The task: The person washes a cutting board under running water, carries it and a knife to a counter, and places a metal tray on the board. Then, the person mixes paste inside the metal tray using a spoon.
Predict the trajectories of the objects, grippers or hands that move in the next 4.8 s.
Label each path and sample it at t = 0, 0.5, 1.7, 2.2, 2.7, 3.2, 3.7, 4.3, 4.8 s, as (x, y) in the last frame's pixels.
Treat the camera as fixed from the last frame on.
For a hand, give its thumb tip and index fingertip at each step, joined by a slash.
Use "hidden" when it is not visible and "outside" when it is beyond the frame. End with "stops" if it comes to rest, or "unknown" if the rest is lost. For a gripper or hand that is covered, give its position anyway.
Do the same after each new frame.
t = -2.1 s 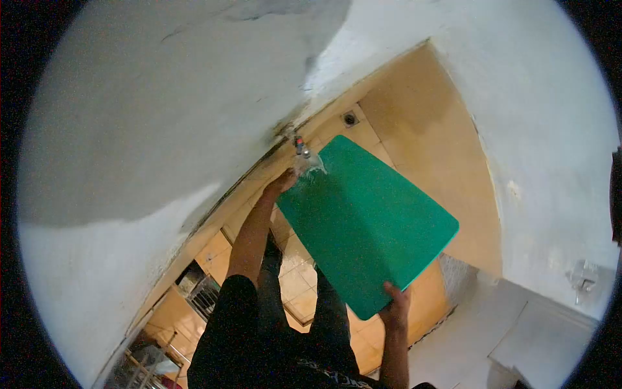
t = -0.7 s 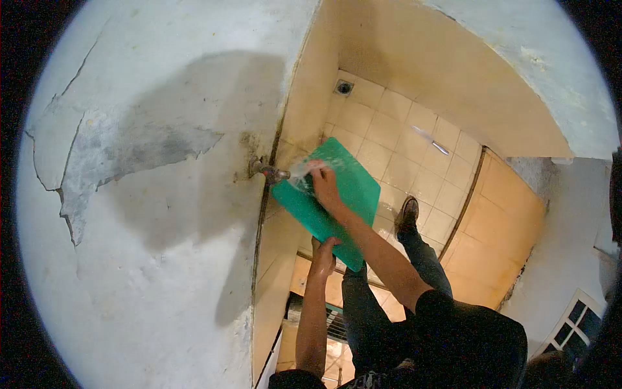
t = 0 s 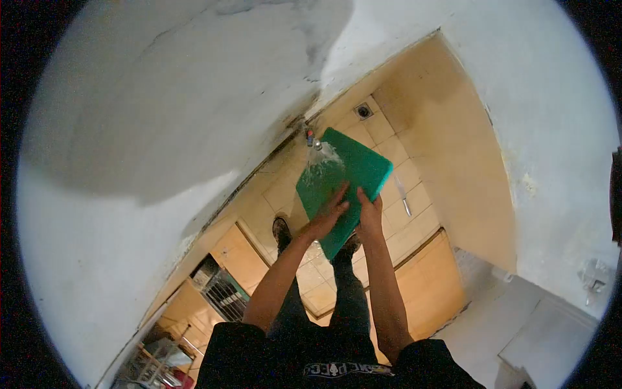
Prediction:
green cutting board: (342, 187) (378, 208) (431, 242) (407, 242) (376, 207) (372, 197) (418, 228) (432, 274) (431, 327)
steel kitchen knife: (403, 196) (403, 196) (403, 196) (403, 196) (403, 196) (401, 191) (484, 234) (471, 317) (429, 340)
left hand: (348, 203)/(347, 182) (351, 163)/(344, 156) (353, 170)/(325, 158) (386, 238)/(382, 236) (376, 225)/(372, 223) (377, 220)/(368, 216) (415, 265)/(403, 251) (405, 325)/(406, 297) (402, 361)/(404, 335)
right hand: (357, 189)/(358, 182) (403, 235)/(404, 224) (439, 254)/(439, 245) (418, 279)/(412, 265) (417, 213)/(417, 208) (403, 203)/(406, 201) (485, 245)/(476, 258) (470, 332)/(455, 335) (423, 358)/(428, 352)

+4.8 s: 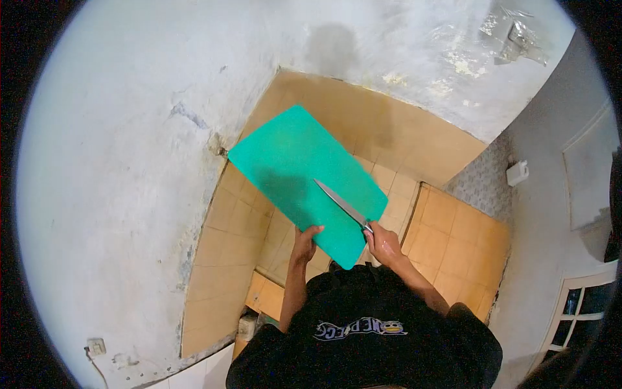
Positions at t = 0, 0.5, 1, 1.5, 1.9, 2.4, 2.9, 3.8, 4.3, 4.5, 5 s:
green cutting board: (309, 183) (370, 238) (398, 300) (422, 357) (448, 374) (494, 386) outside outside hidden hidden hidden
steel kitchen knife: (348, 208) (410, 270) (448, 293) (497, 335) (511, 363) (532, 372) (539, 373) hidden hidden hidden hidden
left hand: (322, 228)/(310, 208) (380, 284)/(372, 265) (385, 340)/(382, 320) (382, 387)/(380, 368) outside/(399, 387) outside outside outside unknown
right hand: (367, 231)/(371, 225) (433, 284)/(434, 278) (457, 315)/(460, 311) (455, 363)/(470, 354) (467, 377)/(481, 374) (500, 382)/(508, 380) (510, 386)/(517, 383) outside unknown

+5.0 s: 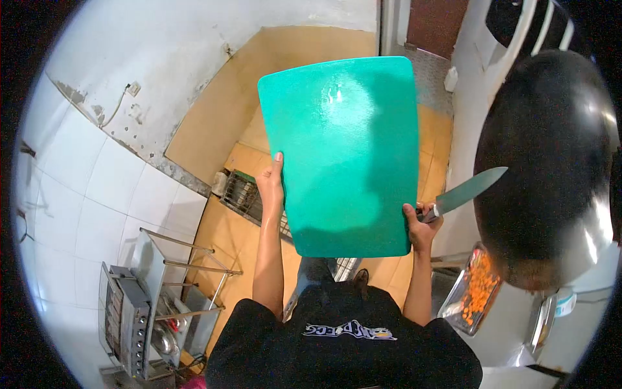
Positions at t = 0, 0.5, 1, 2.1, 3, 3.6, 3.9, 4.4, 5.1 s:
green cutting board: (343, 158) (320, 200) (303, 254) (358, 330) (470, 373) (512, 341) (498, 346) (494, 341) (498, 328)
steel kitchen knife: (462, 194) (419, 246) (398, 262) (440, 345) (494, 376) (519, 359) (526, 356) (531, 345) (517, 332)
left hand: (279, 155)/(282, 177) (258, 239)/(261, 213) (252, 298)/(247, 277) (364, 355)/(356, 348) outside (523, 374)/(519, 369) (507, 367)/(505, 361) (489, 371)/(482, 366) (503, 357)/(502, 347)
right hand: (404, 205)/(424, 210) (385, 252)/(400, 261) (342, 279)/(360, 297) (435, 364)/(432, 367) (489, 382)/(481, 385) (514, 368)/(508, 368) (522, 365)/(516, 365) (528, 357)/(524, 356) (513, 352)/(515, 343)

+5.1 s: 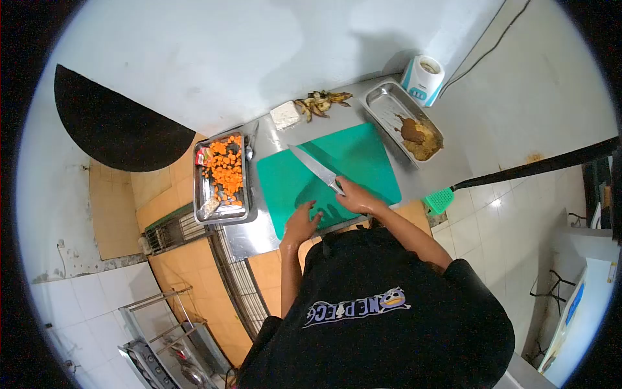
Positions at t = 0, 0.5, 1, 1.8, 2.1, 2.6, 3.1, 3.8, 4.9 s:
steel kitchen knife: (319, 170) (285, 178) (276, 180) (282, 167) stops
metal tray with paste: (403, 123) (403, 123) (403, 123) (403, 123) (403, 123) (403, 123) (403, 124) (320, 173) (325, 181)
metal spoon: (252, 144) (252, 144) (252, 144) (264, 123) (320, 149) (450, 159) (466, 177) (405, 152) (397, 143)
left hand: (318, 213)/(311, 201) (294, 209)/(287, 198) (285, 196)/(280, 185) (260, 138)/(257, 135) (314, 155)/(318, 154) (368, 146)/(366, 143) (390, 125)/(388, 126) (316, 195)/(314, 195) (283, 203)/(274, 200)
right hand: (337, 195)/(337, 182) (296, 203)/(298, 187) (303, 216)/(300, 213) (345, 194)/(341, 185) (346, 166)/(336, 152) (448, 159)/(445, 156) (464, 185)/(458, 186) (413, 162)/(408, 160) (405, 154)/(404, 148)

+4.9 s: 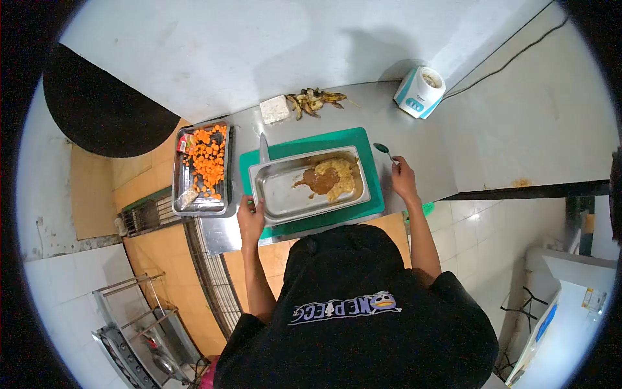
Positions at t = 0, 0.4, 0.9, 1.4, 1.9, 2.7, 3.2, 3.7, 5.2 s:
metal tray with paste: (309, 184) (319, 191) stops
metal spoon: (387, 153) (391, 159) (380, 148) (383, 153) (372, 155) (373, 153) (374, 154) (376, 151) (365, 155)
left hand: (264, 203)/(255, 198) (279, 220)/(271, 218) (268, 192)/(261, 186) (267, 191)/(266, 184) (266, 191)/(266, 182) (276, 183)/(276, 180) (281, 179)/(280, 178) stops
right hand: (394, 165)/(393, 159) (395, 170)/(395, 165) (390, 156)/(388, 154) (393, 156)/(391, 155) (383, 157)/(380, 156) (385, 159)/(381, 153) (386, 163)/(384, 153) (380, 157)/(378, 154) (375, 159)/(372, 157)

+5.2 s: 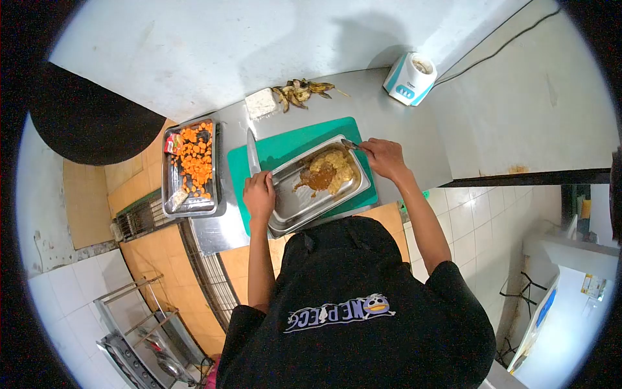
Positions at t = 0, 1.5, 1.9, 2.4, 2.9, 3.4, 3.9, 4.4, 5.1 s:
metal spoon: (355, 146) (354, 153) (358, 143) (349, 142) (336, 139) (328, 138) (341, 135) stops
right hand: (365, 149)/(363, 148) (363, 156)/(360, 154) (369, 145)/(366, 142) (365, 142)/(361, 140) (347, 133)/(344, 137) (334, 131)/(332, 134) (349, 127)/(346, 132) (347, 128)/(342, 131) (342, 130)/(340, 132)

